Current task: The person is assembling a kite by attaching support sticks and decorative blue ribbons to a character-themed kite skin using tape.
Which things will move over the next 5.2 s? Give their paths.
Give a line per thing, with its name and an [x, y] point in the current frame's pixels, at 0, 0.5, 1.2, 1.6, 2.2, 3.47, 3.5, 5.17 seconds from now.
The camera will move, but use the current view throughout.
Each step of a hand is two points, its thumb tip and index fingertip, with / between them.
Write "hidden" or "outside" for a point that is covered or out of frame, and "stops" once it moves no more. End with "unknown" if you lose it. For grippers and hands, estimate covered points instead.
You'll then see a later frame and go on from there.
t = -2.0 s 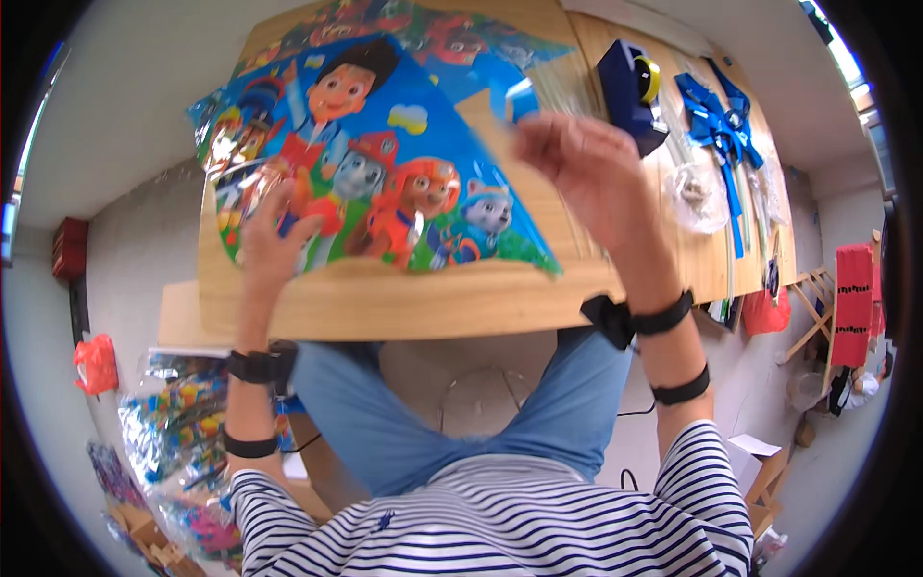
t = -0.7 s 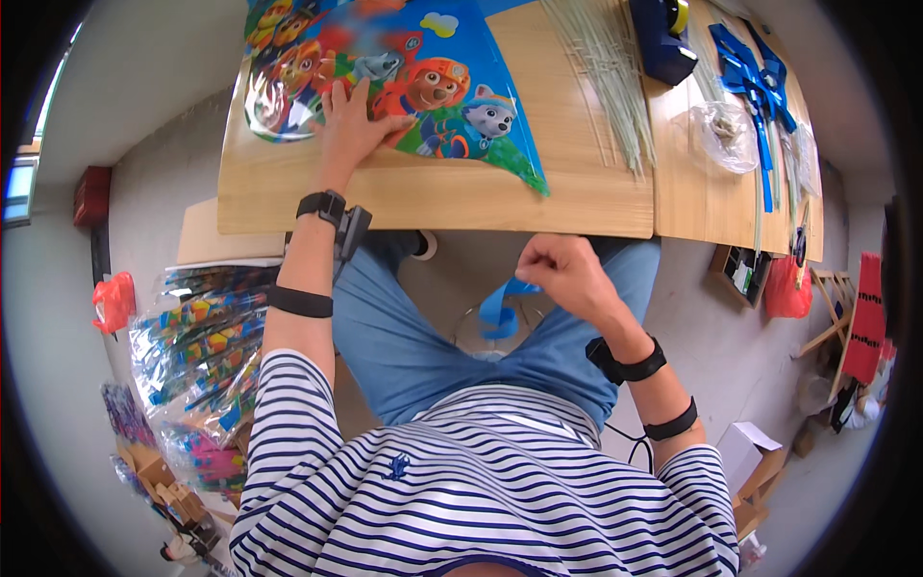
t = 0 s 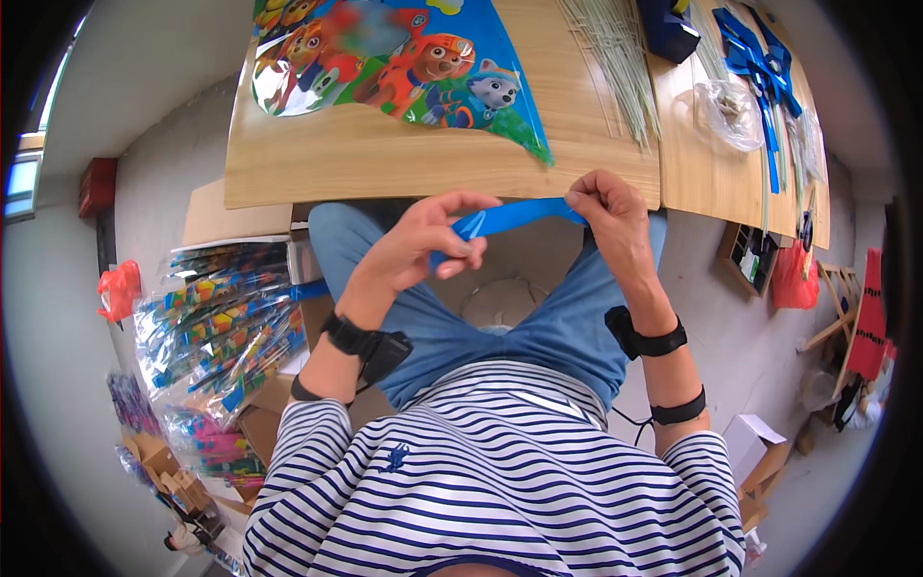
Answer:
blue ribbon strip: [508, 216] [495, 253] [530, 190] [539, 223] [542, 223] [528, 148] [527, 149] [533, 195]
left hand: [468, 243]/[491, 211] [468, 169]/[488, 159] [499, 166]/[497, 142] [529, 202]/[537, 166] [534, 201]/[535, 164] [530, 197]/[532, 165] [530, 197]/[533, 165] [530, 214]/[528, 170]
right hand: [569, 199]/[574, 201] [539, 238]/[546, 205] [522, 196]/[513, 211] [529, 214]/[521, 222] [530, 218]/[523, 227] [533, 141]/[538, 132] [532, 141]/[538, 133] [682, 23]/[686, 33]

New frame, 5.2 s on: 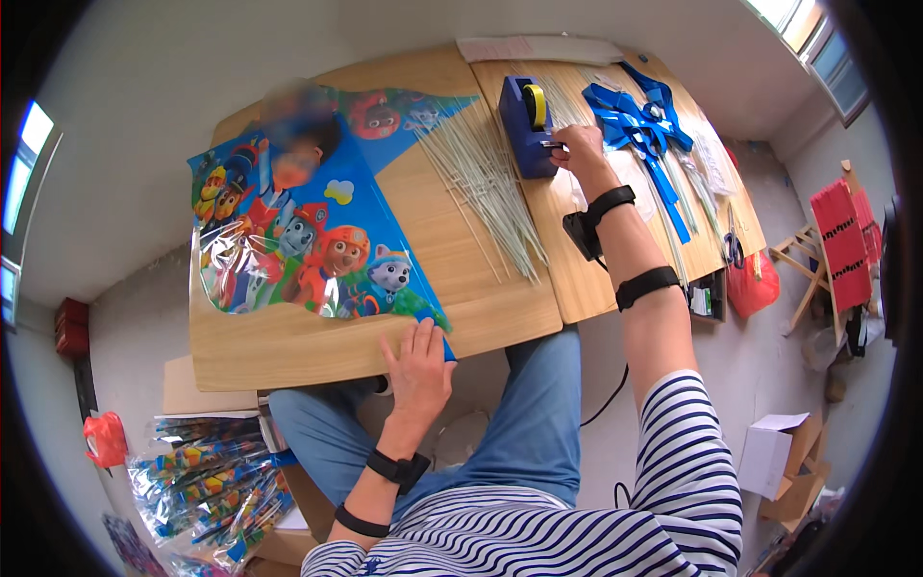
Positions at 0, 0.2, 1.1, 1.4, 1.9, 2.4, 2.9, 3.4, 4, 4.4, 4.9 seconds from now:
blue cartoon-print kite skin: [296, 219] [296, 219] [296, 219] [296, 219] [296, 219] [296, 219] [296, 219] [296, 219] [296, 219] [296, 219] [298, 248]
blue ribbon strip: [448, 351] [445, 352] [448, 352] [449, 352] [431, 315] [442, 316] [444, 313] [444, 313] [441, 309] [441, 310] [487, 310]
right hand: [549, 129]/[555, 136] [553, 139]/[555, 142] [552, 159]/[550, 158] [548, 159]/[548, 155] [500, 178]/[499, 176] [434, 291]/[433, 292] [433, 291]/[431, 292] [429, 293]/[428, 292] [427, 286]/[424, 274] [437, 308]/[450, 296] [422, 282]/[438, 268]

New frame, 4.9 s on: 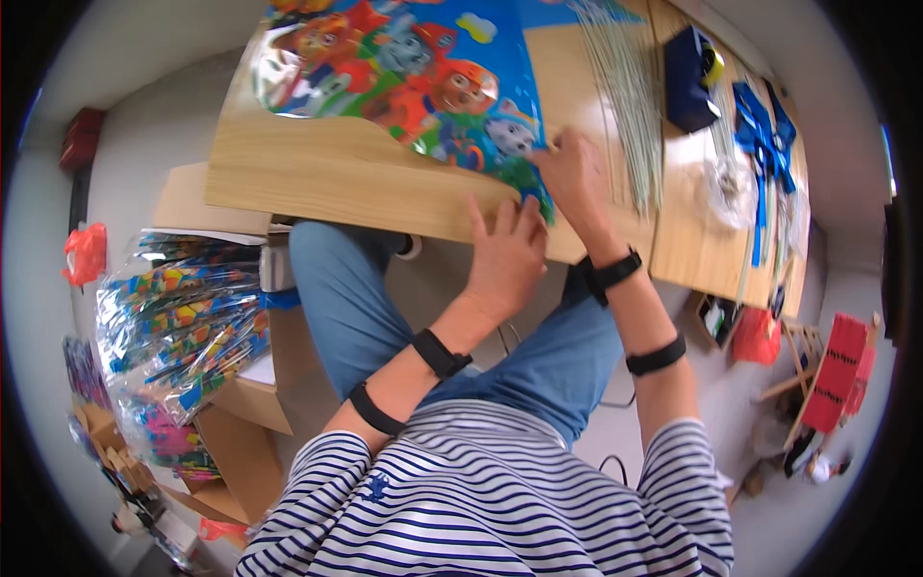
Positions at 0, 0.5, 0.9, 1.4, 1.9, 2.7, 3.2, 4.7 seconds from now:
blue cartoon-print kite skin: [404, 69] [434, 64] [521, 56] [463, 78] [485, 72] [455, 35] stops
blue ribbon strip: [587, 225] [633, 249] [699, 234] [649, 141] [570, 218] stops
left hand: [539, 269]/[538, 222] [444, 181]/[430, 129] [469, 178]/[446, 112] [515, 214]/[517, 154] [427, 142]/[431, 88] [368, 155]/[378, 111] [247, 254]/[241, 245] [720, 183]/[724, 184]
right hand: [534, 164]/[556, 159] [655, 164]/[653, 157] [767, 64]/[775, 63] [474, 82]/[483, 68] [488, 97]/[499, 68] [544, 187]/[549, 168] [611, 257]/[620, 267] [689, 248]/[689, 251]

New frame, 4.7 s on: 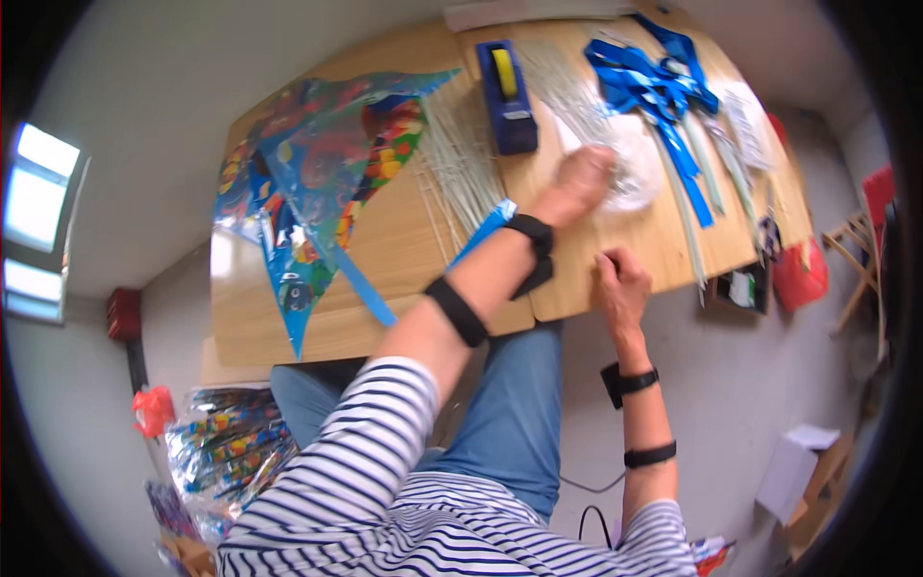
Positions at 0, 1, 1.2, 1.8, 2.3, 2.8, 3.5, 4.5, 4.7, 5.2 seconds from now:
blue ribbon strip: hidden hidden hidden [324, 415] [320, 409] [301, 424] [337, 423] [333, 429] [333, 425] [347, 397]
left hand: [602, 170]/[607, 168] [476, 177]/[478, 173] [254, 320]/[250, 324] [309, 417]/[300, 416] [305, 422]/[299, 417] [299, 431]/[292, 425] [305, 423]/[309, 421] [309, 417]/[314, 410] [305, 417]/[310, 411] [246, 370]/[243, 362]
right hand: [604, 258]/[608, 261] [628, 251]/[629, 251] [637, 240]/[637, 241] [397, 283]/[401, 281] [277, 407]/[279, 400] [300, 437]/[285, 426] [322, 432]/[326, 427] [317, 441]/[316, 436] [294, 448]/[296, 441] [429, 389]/[421, 375]

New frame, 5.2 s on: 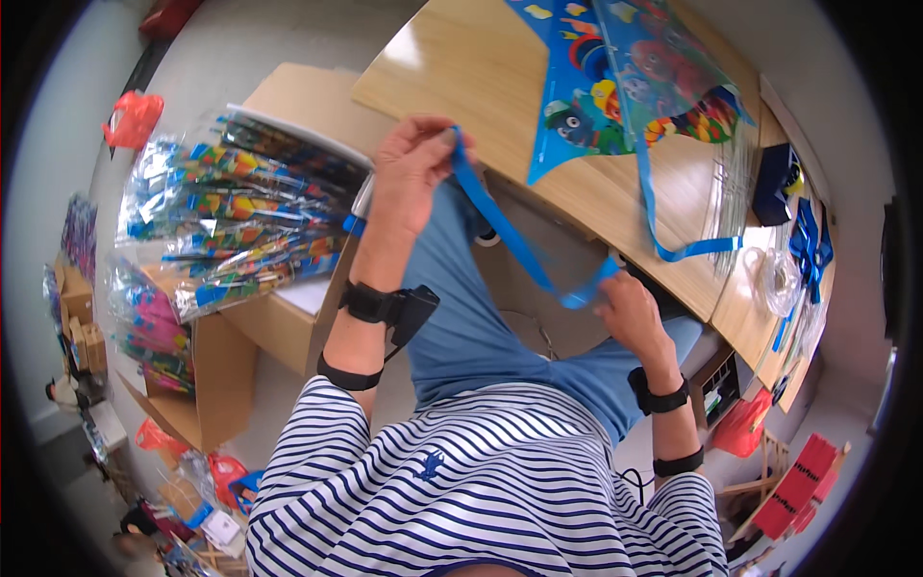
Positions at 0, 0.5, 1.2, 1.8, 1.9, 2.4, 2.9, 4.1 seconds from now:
blue ribbon strip: [522, 257] [542, 209] [536, 173] [534, 170] [534, 170] [534, 168] [535, 169] [530, 224]
left hand: [446, 137]/[446, 125] [558, 142]/[557, 134] [536, 207]/[545, 184] [537, 210]/[544, 184] [536, 210]/[543, 184] [539, 208]/[545, 183] [540, 205]/[546, 185] [525, 210]/[533, 185]
right hand: [608, 305]/[607, 287] [538, 218]/[535, 224] [518, 221]/[516, 225] [513, 229]/[505, 223] [514, 228]/[506, 222] [519, 225]/[510, 221] [520, 225]/[514, 220] [783, 218]/[782, 221]

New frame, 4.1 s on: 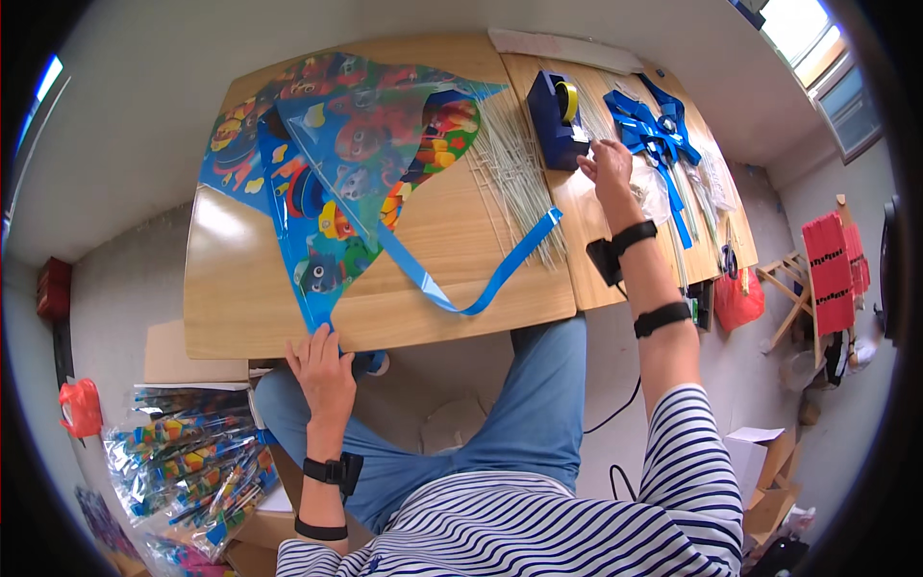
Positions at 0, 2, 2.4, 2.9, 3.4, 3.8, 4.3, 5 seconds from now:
blue ribbon strip: [361, 364] [316, 332] [326, 328] stops
left hand: [346, 358]/[334, 338] [342, 361]/[329, 340] [358, 357]/[341, 335] [367, 355]/[344, 334] stops
right hand: [589, 140]/[594, 140] [548, 153]/[544, 159] [372, 253]/[373, 244] [337, 299]/[334, 295] [324, 289]/[322, 281] [321, 290]/[320, 281] [333, 297]/[332, 296] [331, 298]/[330, 299]

